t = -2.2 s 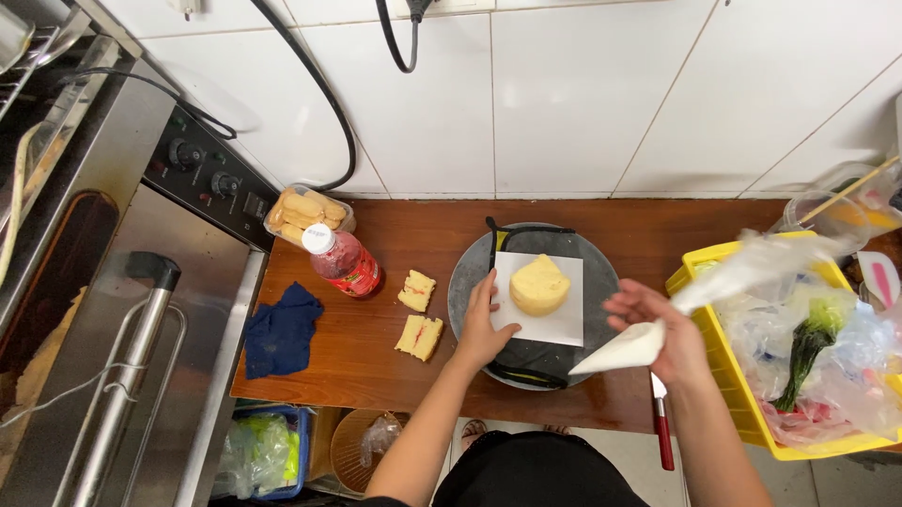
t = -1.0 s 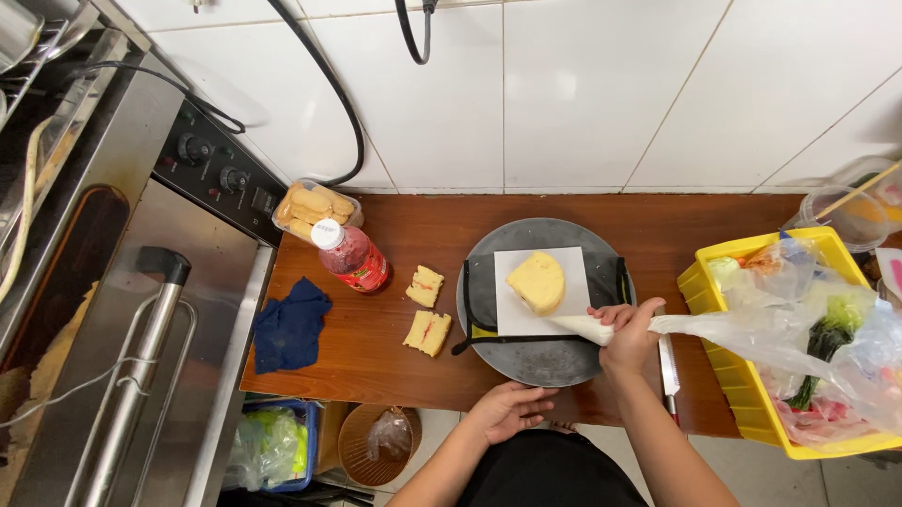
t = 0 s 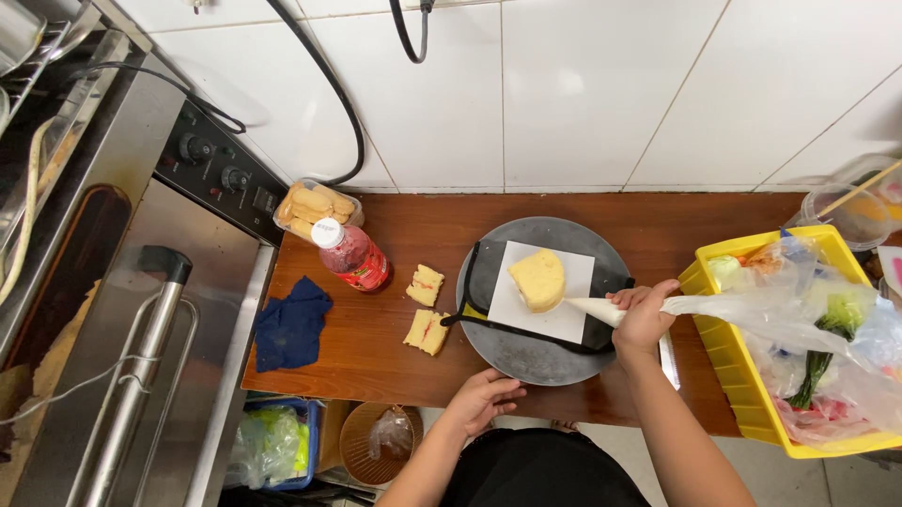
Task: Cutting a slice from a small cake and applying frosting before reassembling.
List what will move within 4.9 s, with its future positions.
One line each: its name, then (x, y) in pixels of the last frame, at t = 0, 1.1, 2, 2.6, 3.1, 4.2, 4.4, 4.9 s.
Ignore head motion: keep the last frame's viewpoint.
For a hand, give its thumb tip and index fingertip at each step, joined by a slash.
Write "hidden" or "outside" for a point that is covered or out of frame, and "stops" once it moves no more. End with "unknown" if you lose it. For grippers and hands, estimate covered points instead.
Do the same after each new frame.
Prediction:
piping bag of white frosting: (684, 306) (686, 300) (687, 292) (691, 289) (695, 298) (680, 307) (675, 302) (692, 291)
left hand: (514, 381)/(518, 373) (512, 378)/(512, 380) (499, 373)/(499, 372) (454, 334)/(468, 332) (462, 331)/(479, 337) (482, 346)/(502, 356) (498, 356)/(522, 376) (483, 348)/(503, 358)
right hand: (677, 278)/(643, 309) (682, 270)/(649, 306) (681, 263)/(650, 297) (686, 261)/(656, 293) (689, 270)/(662, 299) (667, 280)/(642, 311) (663, 277)/(638, 310) (685, 263)/(657, 295)

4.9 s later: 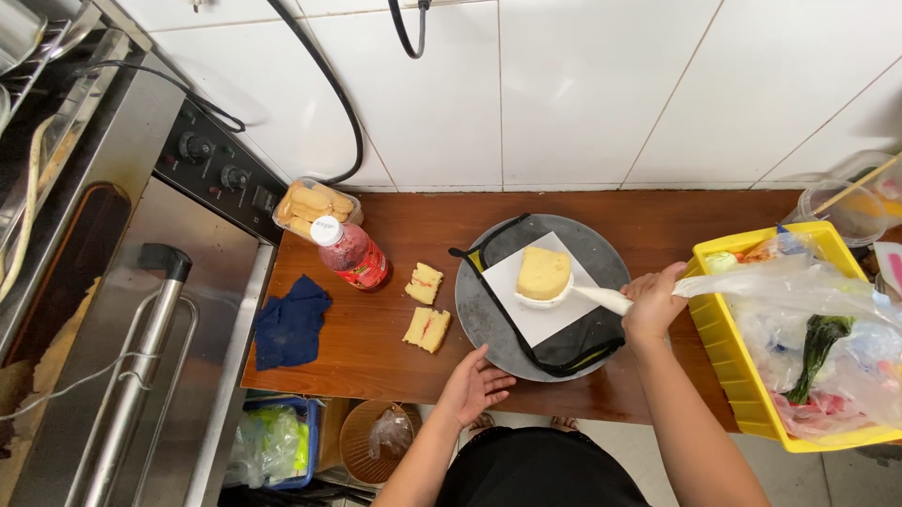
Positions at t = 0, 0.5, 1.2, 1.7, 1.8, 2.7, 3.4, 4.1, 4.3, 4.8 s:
piping bag of white frosting: (691, 287) (673, 305) (664, 309) (677, 296) (681, 293) (689, 302) (673, 307) (684, 293) (686, 287) (692, 283)
left hand: (483, 346)/(503, 356) (494, 357)/(513, 365) (496, 365)/(509, 369) (444, 340)/(457, 330) (445, 339)/(458, 332) (468, 346)/(518, 369) (433, 336)/(476, 339) (420, 330)/(453, 327) (440, 335)/(473, 340) (450, 335)/(479, 343)
right hand: (684, 260)/(656, 292) (656, 273)/(632, 300) (655, 279)/(612, 314) (670, 265)/(631, 299) (674, 262)/(638, 295) (683, 272)/(650, 295) (665, 279)/(633, 299) (672, 264)/(651, 282) (677, 259)/(654, 280) (682, 255)/(659, 275)

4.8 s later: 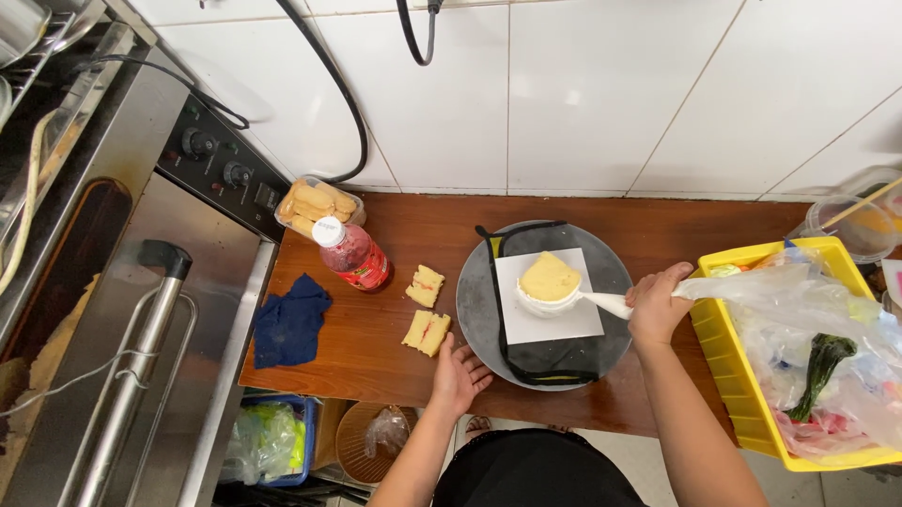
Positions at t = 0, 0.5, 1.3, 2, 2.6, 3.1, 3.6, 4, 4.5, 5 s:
piping bag of white frosting: (693, 289) (697, 315) (643, 357) (694, 243) stops
larger jam-filled cake slice: (427, 332) (427, 332) (427, 332) (427, 332) (427, 332) (427, 332) (429, 328) (435, 329) (440, 330) (450, 331)
left hand: (449, 334)/(478, 343) (454, 330)/(481, 345) (455, 334)/(482, 345) (464, 343)/(479, 345) (468, 345)/(475, 345) (469, 346)/(474, 346) (430, 327)/(406, 319) (447, 343)/(416, 330) (451, 345)/(421, 313) (463, 347)/(437, 317)
right hand: (684, 260)/(660, 280) (686, 279)/(662, 298) (615, 312)/(614, 331) (671, 212)/(668, 227) (539, 312)/(532, 295) (535, 311)/(535, 300) (591, 289)/(593, 278) (573, 361)/(576, 346) (574, 356)/(577, 346) (582, 351)/(586, 340)

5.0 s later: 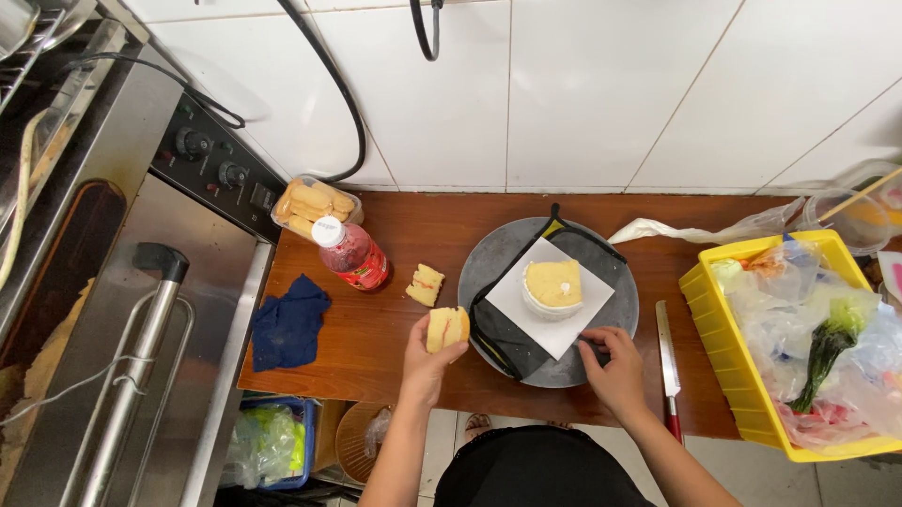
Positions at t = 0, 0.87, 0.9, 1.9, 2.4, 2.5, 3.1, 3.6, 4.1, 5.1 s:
larger jam-filled cake slice: (448, 328) (567, 327) (567, 327) (558, 312) (557, 313) (557, 313) (563, 308) (573, 298) (576, 280) (576, 277)
left hand: (462, 344)/(434, 314) (569, 326)/(569, 325) (569, 324)/(569, 323) (546, 324)/(536, 327) (543, 325)/(536, 325) (539, 337)/(527, 328) (542, 358)/(537, 343) (554, 367)/(554, 347) (554, 372)/(555, 353) (551, 376)/(554, 355)
right hand: (581, 344)/(585, 333) (586, 340)/(591, 325) (585, 338)/(590, 325) (571, 323)/(583, 304) (578, 333)/(592, 320) (574, 338)/(586, 324) (561, 330)/(590, 301) (576, 325)/(601, 295) (565, 314)/(579, 285) (592, 293)/(592, 280)

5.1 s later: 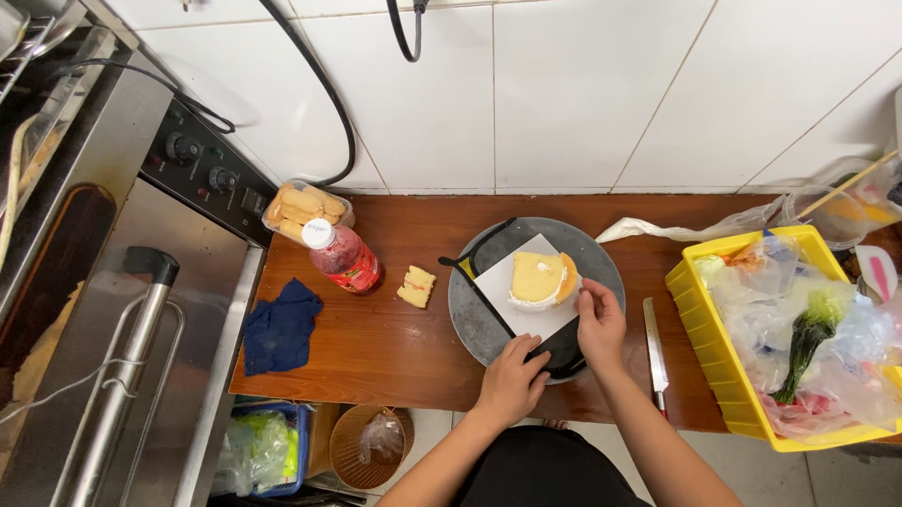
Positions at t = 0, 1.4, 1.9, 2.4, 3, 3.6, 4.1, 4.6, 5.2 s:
larger jam-filled cake slice: (568, 279) (554, 307) (535, 313) (526, 308) (523, 304) stops
left hand: (544, 378)/(547, 356) (499, 333)/(503, 315) (554, 327)/(510, 306) (539, 324)/(504, 293) (530, 318)/(511, 292) (530, 321)/(503, 291) (526, 322)/(501, 302) (525, 318)/(506, 293) (531, 315)/(509, 285)
right hand: (584, 294)/(584, 282) (593, 303)/(589, 290) (577, 332)/(576, 318) (560, 342)/(560, 328) (557, 321)/(563, 310) (553, 319)/(566, 289) (551, 319)/(564, 292) (549, 320)/(566, 298) (550, 319)/(566, 302)

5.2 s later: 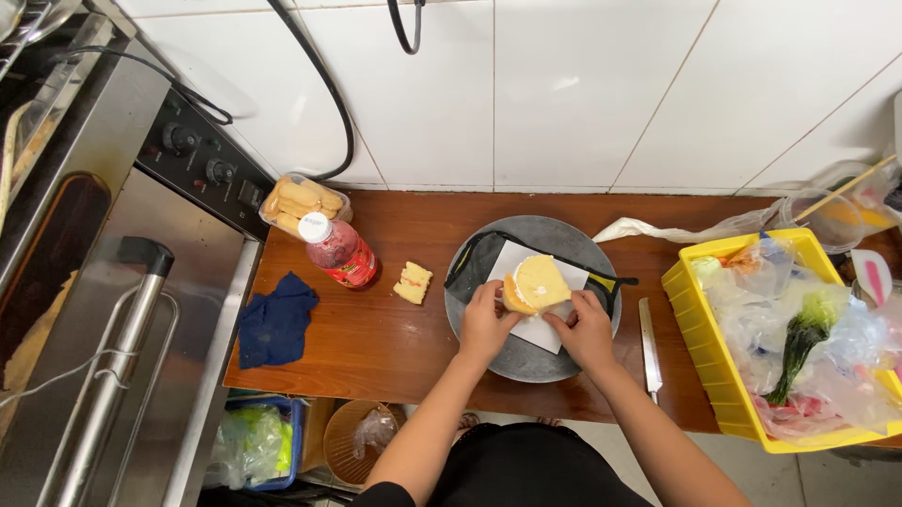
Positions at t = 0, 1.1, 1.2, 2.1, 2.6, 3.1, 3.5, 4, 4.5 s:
larger jam-filled cake slice: (514, 299) (511, 296) (509, 296) (512, 298) (514, 302) (515, 302) (514, 303) (529, 307) (544, 302)
left hand: (527, 313)/(505, 283) (523, 317)/(504, 278) (522, 315)/(504, 277) (524, 318)/(508, 280) (519, 316)/(504, 296) (527, 317)/(503, 300) (520, 332)/(495, 304) (404, 287)/(391, 286) (419, 273)/(405, 273)
right hand: (545, 317)/(562, 301) (542, 291)/(535, 273) (531, 291)/(524, 273) (527, 294)/(522, 279) (557, 278)/(552, 267) (556, 277)/(550, 268) (577, 270)/(567, 261) (598, 314)/(601, 301) (593, 315)/(592, 308)

